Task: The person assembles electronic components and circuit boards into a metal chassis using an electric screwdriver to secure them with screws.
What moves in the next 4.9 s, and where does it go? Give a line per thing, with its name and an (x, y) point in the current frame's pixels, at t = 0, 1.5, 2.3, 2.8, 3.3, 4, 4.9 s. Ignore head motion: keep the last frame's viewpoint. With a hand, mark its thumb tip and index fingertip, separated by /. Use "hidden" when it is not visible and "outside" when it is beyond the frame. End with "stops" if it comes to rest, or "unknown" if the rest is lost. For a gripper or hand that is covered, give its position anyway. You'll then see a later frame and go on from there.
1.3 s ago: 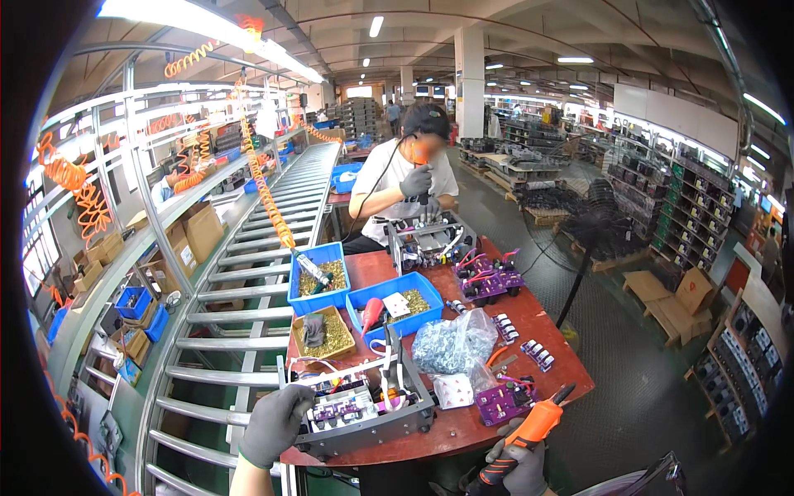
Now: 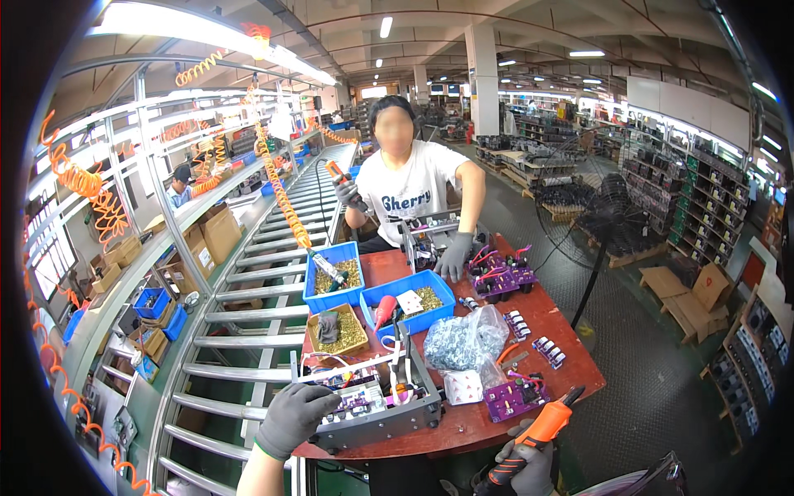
orange and black electric screwdriver: (535, 439) (537, 447) (531, 444) (530, 453) (527, 453) stops
right hand: (516, 443)/(513, 434) (521, 455)/(520, 435) (516, 453)/(513, 436) (527, 456)/(531, 429) unknown

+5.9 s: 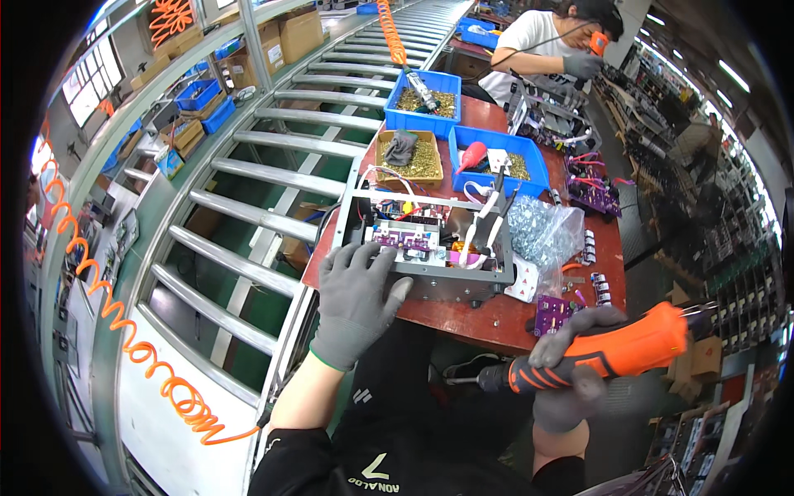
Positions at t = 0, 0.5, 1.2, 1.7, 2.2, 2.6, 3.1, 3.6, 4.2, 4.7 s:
orange and black electric screwdriver: (593, 355) (533, 162) (460, 132) (446, 129) (416, 102) (408, 103) (412, 102) (430, 104) (532, 143) (479, 188)
left hand: (405, 282)/(393, 252) (411, 284)/(397, 250) (410, 291)/(399, 258) (411, 291)/(397, 261) (418, 291)/(397, 261) (419, 291)/(396, 259) (417, 287)/(394, 256) (402, 278)/(389, 253) (382, 257)/(378, 249) (508, 221)/(471, 108)
right hand: (578, 374)/(600, 306) (536, 155)/(553, 76) (448, 119)/(463, 71) (426, 130)/(443, 80) (386, 125)/(395, 85) (371, 134)/(381, 87) (366, 138)/(380, 82) (385, 123)/(404, 76) (491, 150)/(503, 109) (418, 236)/(455, 175)

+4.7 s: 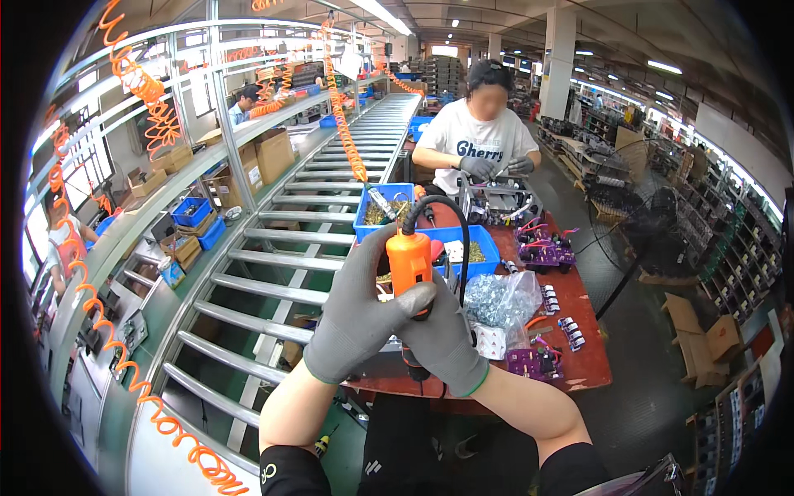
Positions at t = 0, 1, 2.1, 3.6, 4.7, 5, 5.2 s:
orange and black electric screwdriver: (411, 279) (385, 242) (412, 255) (380, 274) (368, 243) stops
left hand: (426, 294)/(395, 232) (380, 255)/(349, 198) (382, 372)/(374, 339) (398, 364)/(378, 347) (377, 245)/(356, 194) stops
right hand: (381, 316)/(399, 273) (348, 275)/(368, 242) (385, 265)/(399, 229) (349, 299)/(345, 254) (336, 261)/(354, 233) stops

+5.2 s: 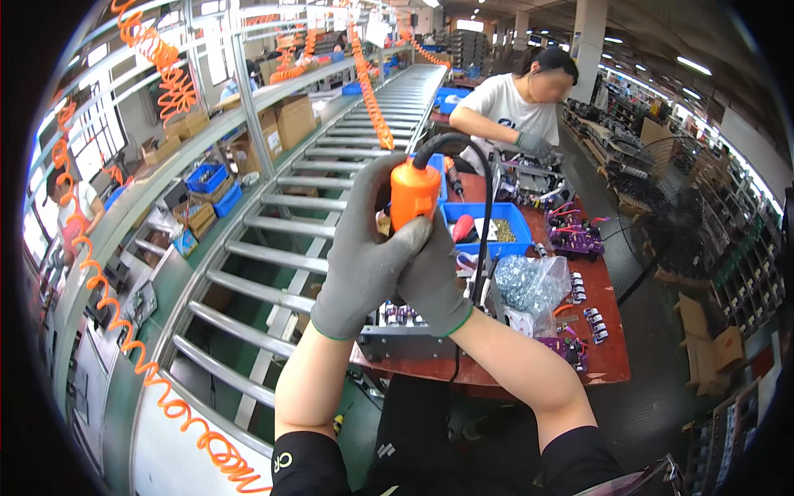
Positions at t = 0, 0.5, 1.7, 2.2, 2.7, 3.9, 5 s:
orange and black electric screwdriver: (412, 217) (402, 211) (609, 289) (615, 380) (607, 373) (441, 214) (412, 218)
left hand: (427, 225)/(404, 157) (363, 312)/(365, 302) (385, 327)/(388, 318) (383, 325)/(388, 317) (379, 327)/(382, 318) (421, 345)/(404, 319) (424, 344)/(404, 320)
right hand: (377, 234)/(398, 201) (369, 219)/(389, 198) (608, 283)/(606, 248) (622, 376)/(627, 350) (606, 373)/(615, 342) (418, 217)/(428, 184) (365, 249)/(383, 212)

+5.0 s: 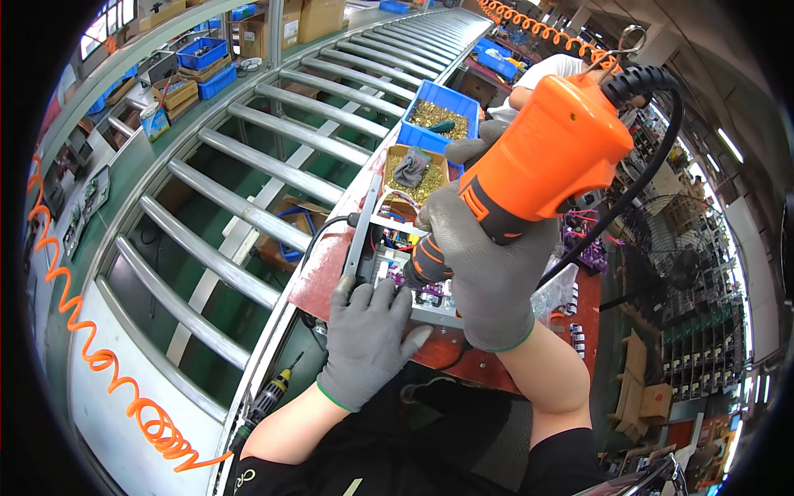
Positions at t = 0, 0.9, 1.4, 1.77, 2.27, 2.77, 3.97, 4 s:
orange and black electric screwdriver: (515, 186) (514, 184) (514, 207) (504, 225) (515, 209) (513, 203) (518, 197) (518, 197)
right hand: (421, 205)/(465, 155) (429, 209)/(457, 164) (432, 220)/(466, 143) (431, 245)/(459, 152) (450, 224)/(480, 140) (439, 226)/(470, 162) (457, 213)/(491, 146) (456, 213)/(490, 146)

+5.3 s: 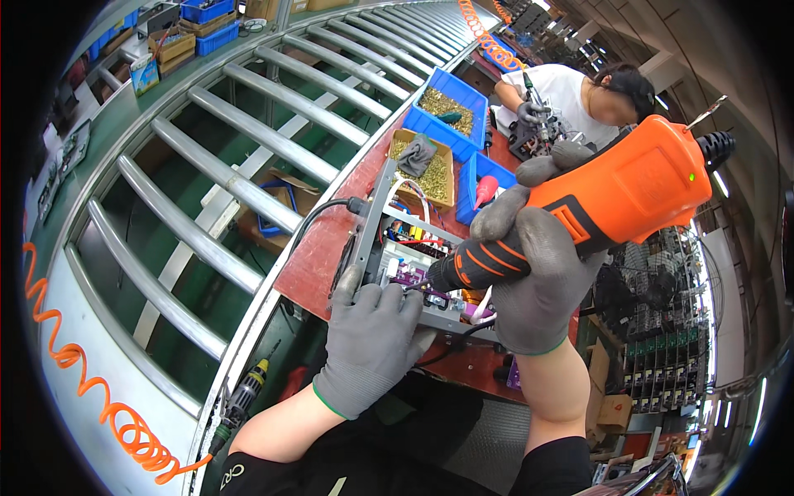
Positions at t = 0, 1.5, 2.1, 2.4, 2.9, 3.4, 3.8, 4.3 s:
orange and black electric screwdriver: (577, 213) (648, 407) (584, 440) (579, 438) (573, 439) (573, 446) (624, 395) (605, 242)
grey metal chassis with electronics: (424, 260) (448, 280) (437, 283) (434, 284) (431, 281) (426, 281) (424, 273) (424, 273)
left hand: (424, 336)/(416, 297) (388, 261)/(386, 239) (374, 291)/(384, 265) (374, 289)/(381, 264) (392, 293)/(384, 262) (377, 292)/(385, 258) (415, 328)/(400, 297) (425, 335)/(413, 298)
right hand: (523, 214)/(549, 142) (672, 418)/(692, 386) (603, 440)/(610, 425) (597, 440)/(606, 422) (589, 438)/(598, 422) (591, 446)/(601, 425) (646, 401)/(656, 363) (574, 235)/(612, 172)

